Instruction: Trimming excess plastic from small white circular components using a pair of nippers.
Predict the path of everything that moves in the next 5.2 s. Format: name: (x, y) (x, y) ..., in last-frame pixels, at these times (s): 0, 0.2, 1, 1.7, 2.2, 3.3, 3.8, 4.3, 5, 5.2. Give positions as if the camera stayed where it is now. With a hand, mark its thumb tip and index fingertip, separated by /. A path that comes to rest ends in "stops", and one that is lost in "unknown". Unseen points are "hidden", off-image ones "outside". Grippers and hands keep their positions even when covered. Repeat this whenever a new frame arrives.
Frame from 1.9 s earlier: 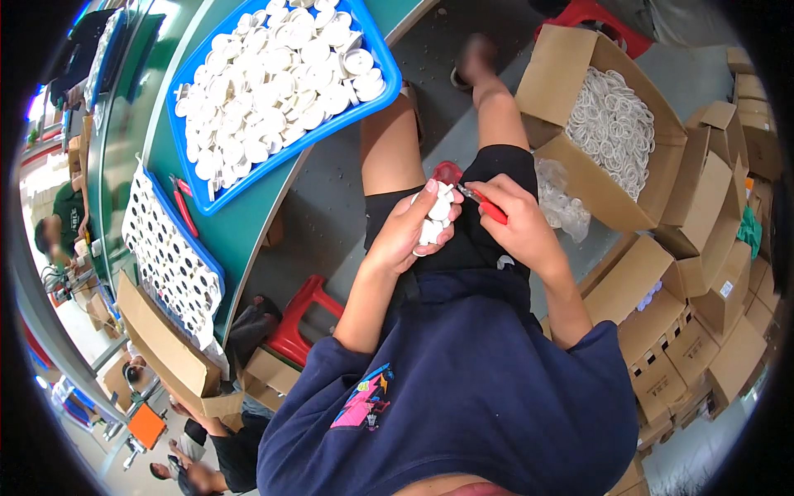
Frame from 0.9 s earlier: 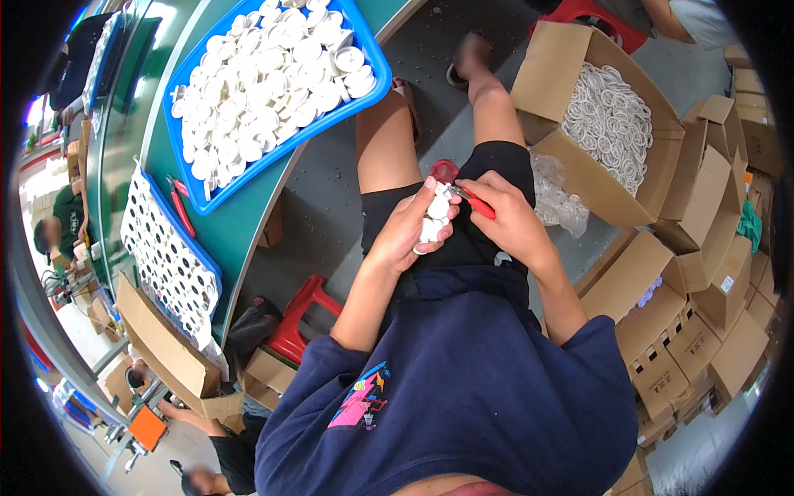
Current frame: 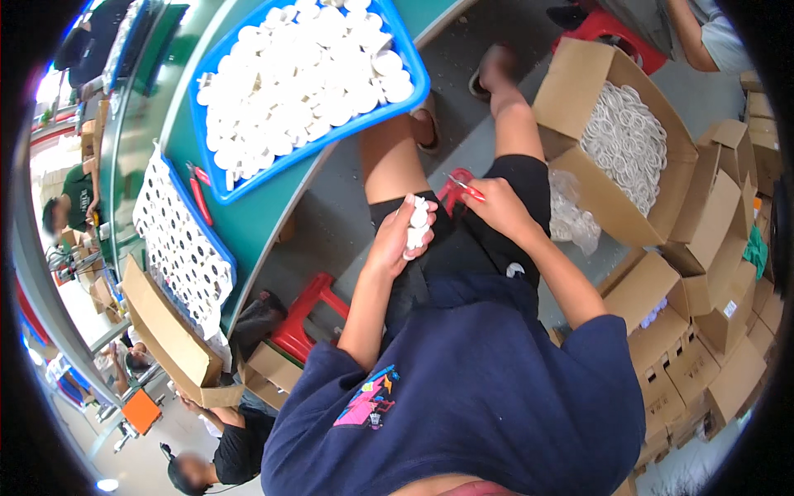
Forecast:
red-handled nippers: (469, 190) (476, 184) (490, 221) (490, 229) (489, 229) (480, 219) (463, 219) (461, 222) (487, 223) (479, 216)
handful of white plastic discs: (418, 223) (350, 219) (442, 230) (452, 238) (450, 233) (444, 230) (436, 234) (314, 192) (445, 258) (456, 257)
left hand: (407, 194)/(432, 207) (319, 182)/(365, 188) (432, 182)/(464, 209) (450, 201)/(471, 230) (447, 199)/(468, 224) (437, 196)/(462, 219) (433, 200)/(453, 220) (266, 144)/(333, 130) (464, 219)/(471, 248) (467, 210)/(479, 248)
right hand: (465, 196)/(469, 194) (469, 190)/(475, 191) (467, 221)/(471, 197) (472, 238)/(481, 221) (478, 231)/(482, 213) (480, 226)/(472, 206) (467, 224)/(471, 221) (461, 228)/(464, 222) (468, 243)/(457, 221) (467, 231)/(458, 210)

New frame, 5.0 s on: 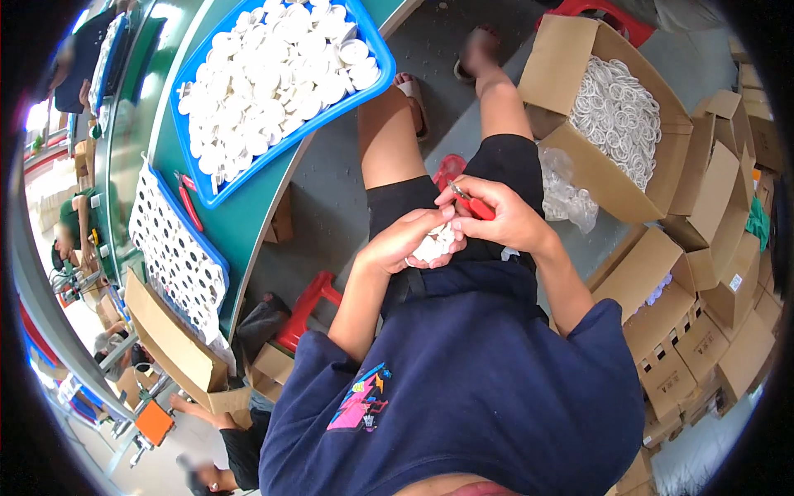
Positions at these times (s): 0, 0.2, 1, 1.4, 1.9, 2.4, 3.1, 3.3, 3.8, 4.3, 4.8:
red-handled nippers: (474, 205) (466, 198) (477, 190) (468, 203) (467, 203) (463, 206) (456, 202) (458, 204) (468, 181) (450, 198) (471, 189)
handful of white plastic discs: (434, 243) (446, 242) (436, 228) (433, 221) (432, 222) (432, 226) (416, 222) (338, 209) (363, 199) (409, 207) (447, 214)
left hand: (450, 202)/(460, 232) (453, 193)/(470, 231) (431, 185)/(448, 221) (420, 175)/(441, 208) (421, 178)/(441, 209) (424, 183)/(441, 212) (405, 181)/(424, 205) (296, 160)/(347, 179) (354, 161)/(366, 181) (445, 216)/(438, 201) (458, 214)/(451, 205)
right hand: (456, 226)/(442, 204) (454, 214)/(444, 194) (463, 206)/(452, 186) (467, 210)/(454, 182) (465, 209)/(456, 185) (462, 212)/(458, 200) (457, 208)/(462, 206) (457, 208)/(460, 205) (452, 185)/(453, 189) (437, 210)/(438, 205) (460, 200)/(456, 195)

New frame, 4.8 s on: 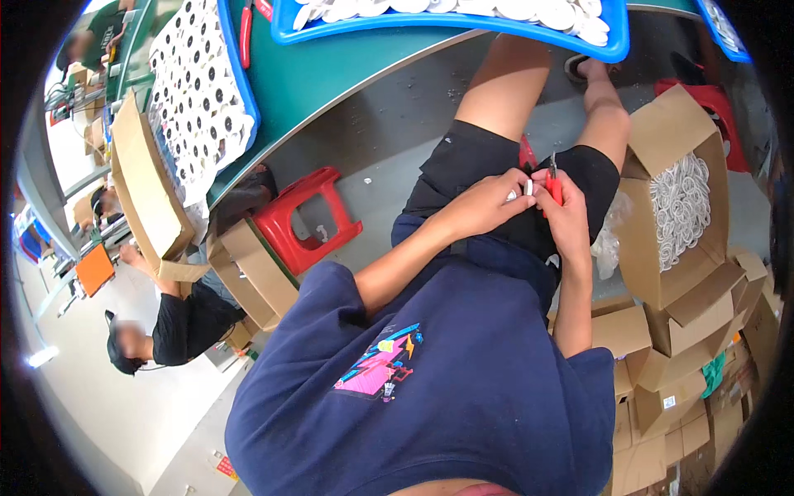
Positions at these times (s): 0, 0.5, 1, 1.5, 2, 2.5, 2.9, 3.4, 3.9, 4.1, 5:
red-handled nippers: (553, 184) (544, 199) (542, 200) (538, 199) (527, 188) (531, 184) (545, 197) (551, 200) (566, 199) (555, 197) (534, 190)
handful of white plastic discs: (519, 192) (510, 192) (508, 194) (507, 194) (492, 194) (455, 145) (516, 190) (526, 200) (518, 186) (516, 188) (501, 187)
left hand: (531, 200)/(526, 185) (516, 164)/(531, 183) (518, 167)/(528, 185) (518, 169)/(526, 186) (507, 163)/(518, 183) (404, 34)/(508, 71) (527, 143)/(529, 151) (549, 147)/(546, 156) (537, 155)/(547, 170) (532, 154)/(543, 178) (521, 156)/(525, 184)
right hand: (537, 187)/(535, 179) (539, 206)/(542, 176) (536, 207)/(540, 176) (533, 205)/(537, 175) (526, 191)/(530, 191) (527, 185)/(528, 183) (530, 195)/(539, 183) (538, 195)/(546, 183) (555, 191)/(561, 173) (549, 201)/(555, 174) (532, 194)/(536, 186)

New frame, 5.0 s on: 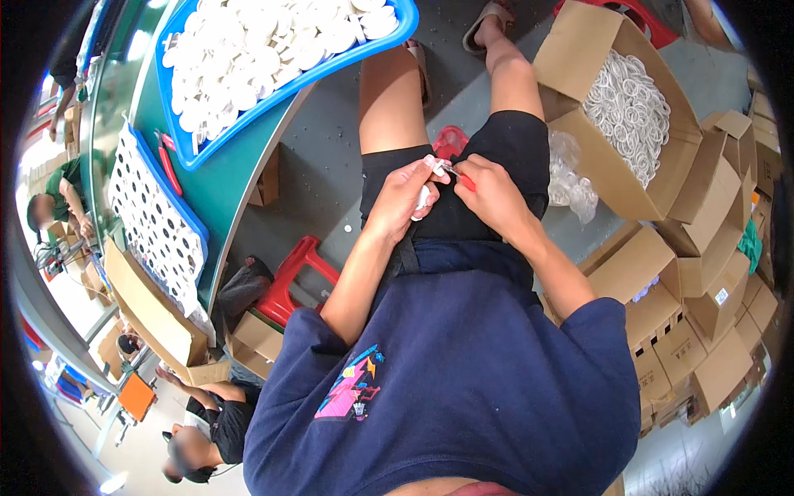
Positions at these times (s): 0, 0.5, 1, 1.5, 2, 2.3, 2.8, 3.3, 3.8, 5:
red-handled nippers: (462, 179) (449, 172) (465, 176) (458, 187) (475, 171) (483, 173) (484, 154) (462, 179) (463, 180) (446, 168)
handful of white plastic discs: (424, 193) (404, 195) (400, 198) (432, 181) (458, 168) (441, 164) (431, 163) (425, 160) (426, 161) (395, 204)
left hand: (428, 157)/(446, 179) (397, 149)/(421, 164) (367, 141)/(411, 149) (424, 139)/(443, 150) (448, 159)/(455, 173) (442, 162)/(450, 157) (435, 166)/(436, 151) (421, 160)/(432, 153) (419, 158)/(434, 155) (392, 157)/(415, 166)
right hand: (461, 183)/(462, 175) (452, 177)/(457, 173) (447, 177)/(449, 170) (445, 190)/(443, 165) (459, 175)/(466, 162) (467, 169)/(461, 155) (484, 167)/(466, 143) (462, 194)/(453, 154) (463, 194)/(450, 155) (452, 180)/(449, 161)

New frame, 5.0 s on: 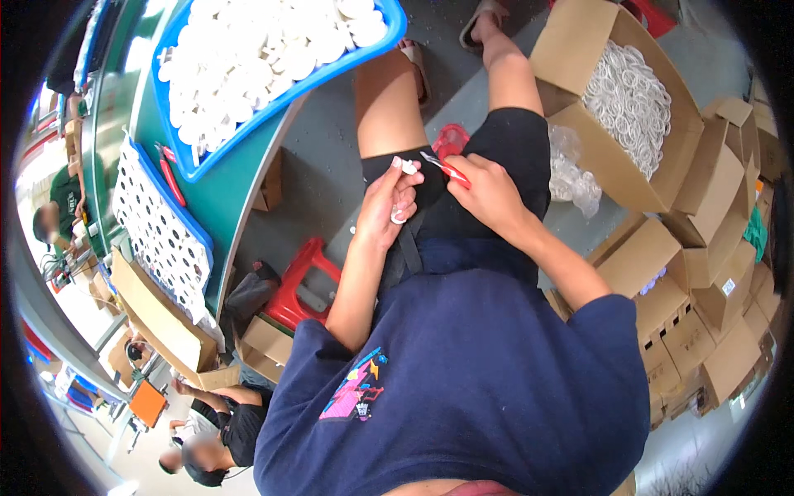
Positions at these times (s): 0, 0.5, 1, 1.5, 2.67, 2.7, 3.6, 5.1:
red-handled nippers: (449, 171) (489, 167) (465, 195) (475, 176) (473, 179) (473, 179) (450, 174) (412, 190)
handful of white plastic discs: (399, 208) (359, 196) (406, 184) (444, 175) (435, 162) (435, 162) (421, 174) hidden
left hand: (395, 162)/(418, 169) (297, 120)/(366, 108) (406, 124)/(448, 132) (422, 135)/(453, 140) (421, 156)/(438, 150) (421, 156)/(438, 149) (413, 170)/(428, 170) (327, 494)/outside
right hand: (455, 182)/(452, 163) (475, 171)/(478, 158) (442, 194)/(449, 169) (456, 180)/(462, 155) (474, 191)/(468, 155) (474, 191)/(468, 155) (454, 182)/(458, 176) (410, 197)/(412, 189)

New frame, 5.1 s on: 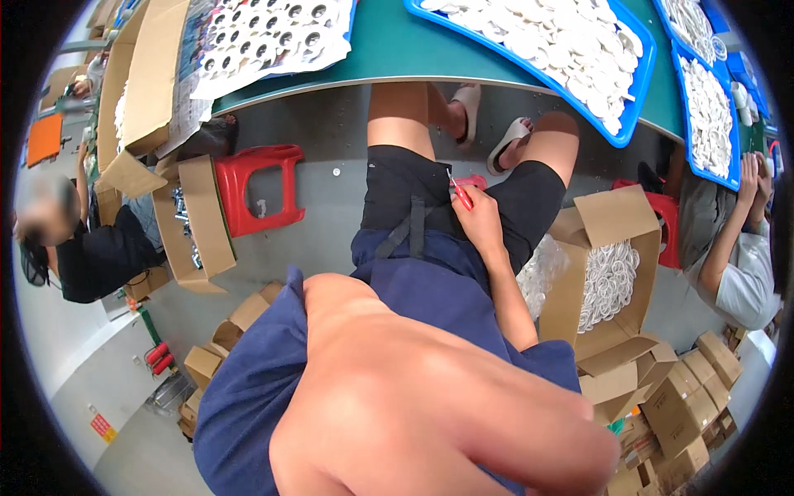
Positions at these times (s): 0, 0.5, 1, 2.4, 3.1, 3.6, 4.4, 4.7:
red-handled nippers: (460, 192) (441, 158) (435, 4) outside (480, 189) (478, 202) (473, 200) (467, 200)
single white plastic disc: (336, 171) (336, 171) (336, 171) (285, 192) (445, 226) (458, 173) (455, 174) (448, 176)
left hand: (399, 435)/(411, 445) (331, 183)/(344, 181) (361, 185)/(359, 186) (295, 193)/(291, 185) (449, 235)/(449, 204) (456, 185)/(461, 151) (453, 184)/(455, 157) (447, 186)/(449, 158)
right hand: (456, 195)/(459, 192) (422, 156)/(423, 139) (412, 10)/outside outside (454, 203)/(454, 194) (469, 208)/(479, 180) (468, 210)/(471, 178) (465, 212)/(468, 181)

